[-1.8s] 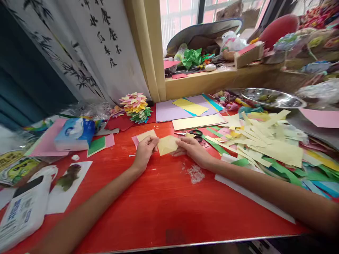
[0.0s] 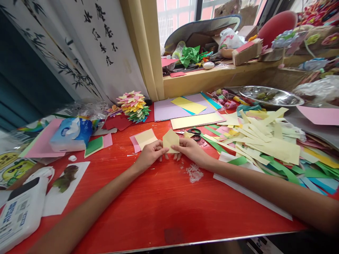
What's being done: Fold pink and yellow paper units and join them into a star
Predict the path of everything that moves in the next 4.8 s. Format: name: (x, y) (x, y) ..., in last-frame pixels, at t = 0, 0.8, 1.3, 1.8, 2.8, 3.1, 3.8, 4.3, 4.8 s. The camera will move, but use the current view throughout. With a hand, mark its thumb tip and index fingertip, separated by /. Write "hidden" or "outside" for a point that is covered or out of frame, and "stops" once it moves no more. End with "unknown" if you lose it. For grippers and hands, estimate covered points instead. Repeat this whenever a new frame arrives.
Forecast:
yellow paper folded into a small pointed unit: (171, 141) (171, 142) (170, 146) (172, 149) (170, 146) (170, 145) (170, 149) (168, 148) (167, 145)
left hand: (169, 149)/(168, 151) (169, 149)/(167, 153) (165, 144)/(165, 145) (166, 145)/(166, 140) (164, 144)/(163, 140) (165, 145)/(161, 143) (169, 149)/(163, 151) (164, 145)/(164, 146) (161, 141)/(163, 140)
right hand: (171, 146)/(171, 150) (170, 147)/(173, 152) (172, 144)/(172, 150) (175, 143)/(170, 142) (175, 140)/(170, 137) (173, 144)/(171, 144) (172, 147)/(169, 149) (175, 149)/(168, 147) (173, 147)/(167, 146)

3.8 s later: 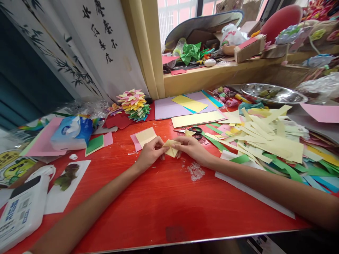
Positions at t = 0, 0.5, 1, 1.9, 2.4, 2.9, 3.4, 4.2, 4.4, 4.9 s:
left hand: (170, 148)/(164, 149) (165, 144)/(165, 145) (162, 140)/(164, 138) (169, 145)/(167, 142) (168, 146)/(166, 133) (169, 146)/(165, 147) (166, 143)/(166, 141) (167, 144)/(166, 142) (166, 144)/(167, 142) (166, 144)/(169, 143)
right hand: (173, 145)/(170, 147) (176, 147)/(170, 145) (174, 145)/(168, 145) (172, 148)/(174, 151) (171, 147)/(173, 150) (173, 146)/(175, 151) (174, 143)/(174, 147) (176, 142)/(173, 140) (176, 142)/(173, 141) (175, 142)/(172, 143)

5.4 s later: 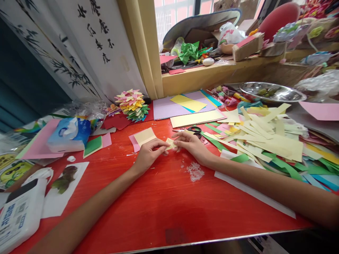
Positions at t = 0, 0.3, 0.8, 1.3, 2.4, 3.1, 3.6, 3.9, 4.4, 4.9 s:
yellow paper folded into a small pointed unit: (171, 144) (170, 144) (171, 146) (169, 147) (171, 149) (171, 148) (167, 145) (167, 146) (169, 149) (174, 136)
left hand: (166, 147)/(170, 146) (166, 146)/(170, 147) (167, 147)/(169, 146) (167, 147)/(165, 143) (169, 148)/(174, 140) (170, 151)/(175, 142) (168, 146)/(168, 146) (168, 147)/(167, 151) (168, 147)/(167, 152) (146, 137)/(152, 133)
right hand: (175, 142)/(172, 138) (172, 142)/(171, 146) (172, 144)/(172, 147) (171, 146)/(173, 150) (172, 146)/(173, 151) (173, 146)/(172, 153) (171, 150)/(171, 155) (172, 151)/(174, 158) (170, 152)/(176, 159) (179, 136)/(180, 144)

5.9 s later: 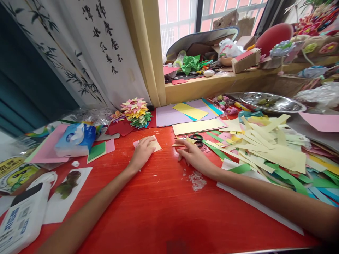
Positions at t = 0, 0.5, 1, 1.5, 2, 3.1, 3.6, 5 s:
pale yellow paper square: (151, 145) (151, 145) (151, 145) (150, 144) (152, 151) (165, 163) (156, 167) (177, 158)
pink paper square: hidden hidden hidden hidden hidden (170, 159) (146, 148) (146, 148)
left hand: (155, 147)/(157, 139) (154, 147)/(154, 138) (152, 147)/(151, 137) (152, 147)/(150, 136) (151, 143)/(153, 141) (169, 161)/(173, 151) (160, 153)/(160, 156) (169, 162)/(173, 159)
right hand: (179, 150)/(174, 142) (179, 154)/(174, 152) (179, 155)/(174, 155) (179, 155)/(174, 156) (179, 155)/(174, 157) (177, 151)/(173, 155) (180, 147)/(176, 148) (177, 149)/(173, 153)

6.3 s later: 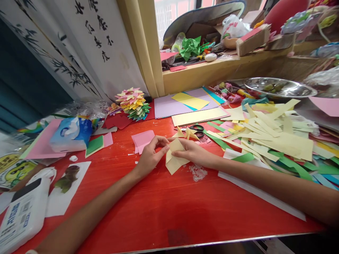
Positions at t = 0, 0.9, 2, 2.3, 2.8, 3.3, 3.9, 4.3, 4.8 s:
pale yellow paper square: (176, 156) (178, 145) (174, 152) (172, 153) (173, 154) (173, 154) (173, 155) (174, 155) (174, 158)
right hand: (174, 153)/(166, 143) (175, 141)/(175, 146) (173, 146)/(174, 153) (177, 144)/(165, 138) (176, 144)/(166, 137) (175, 145)/(166, 140) (175, 145)/(166, 147) (174, 145)/(166, 147) (172, 149)/(171, 155)

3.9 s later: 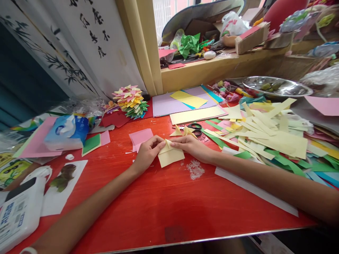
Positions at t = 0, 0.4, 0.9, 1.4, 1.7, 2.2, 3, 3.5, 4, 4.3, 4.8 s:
pale yellow paper square: (171, 153) (171, 154) (172, 157) (169, 157) (165, 145) (172, 145) (172, 145) (172, 148) (173, 148) stops
left hand: (166, 142)/(166, 146) (166, 143)/(166, 147) (167, 144)/(165, 147) (165, 143)/(164, 147) (156, 135)/(154, 139) (170, 147)/(165, 137) (167, 144)/(168, 145) (168, 143)/(168, 145) (168, 144)/(168, 147) (169, 145)/(168, 147) (170, 147)/(169, 149)
right hand: (172, 143)/(163, 145) (171, 144)/(163, 145) (170, 147)/(169, 154) (169, 148)/(176, 155) (173, 136)/(173, 143) (174, 139)/(173, 141) (177, 138)/(169, 132) (175, 141)/(164, 135) (173, 142)/(165, 139) (173, 143)/(165, 142) (173, 141)/(167, 145)

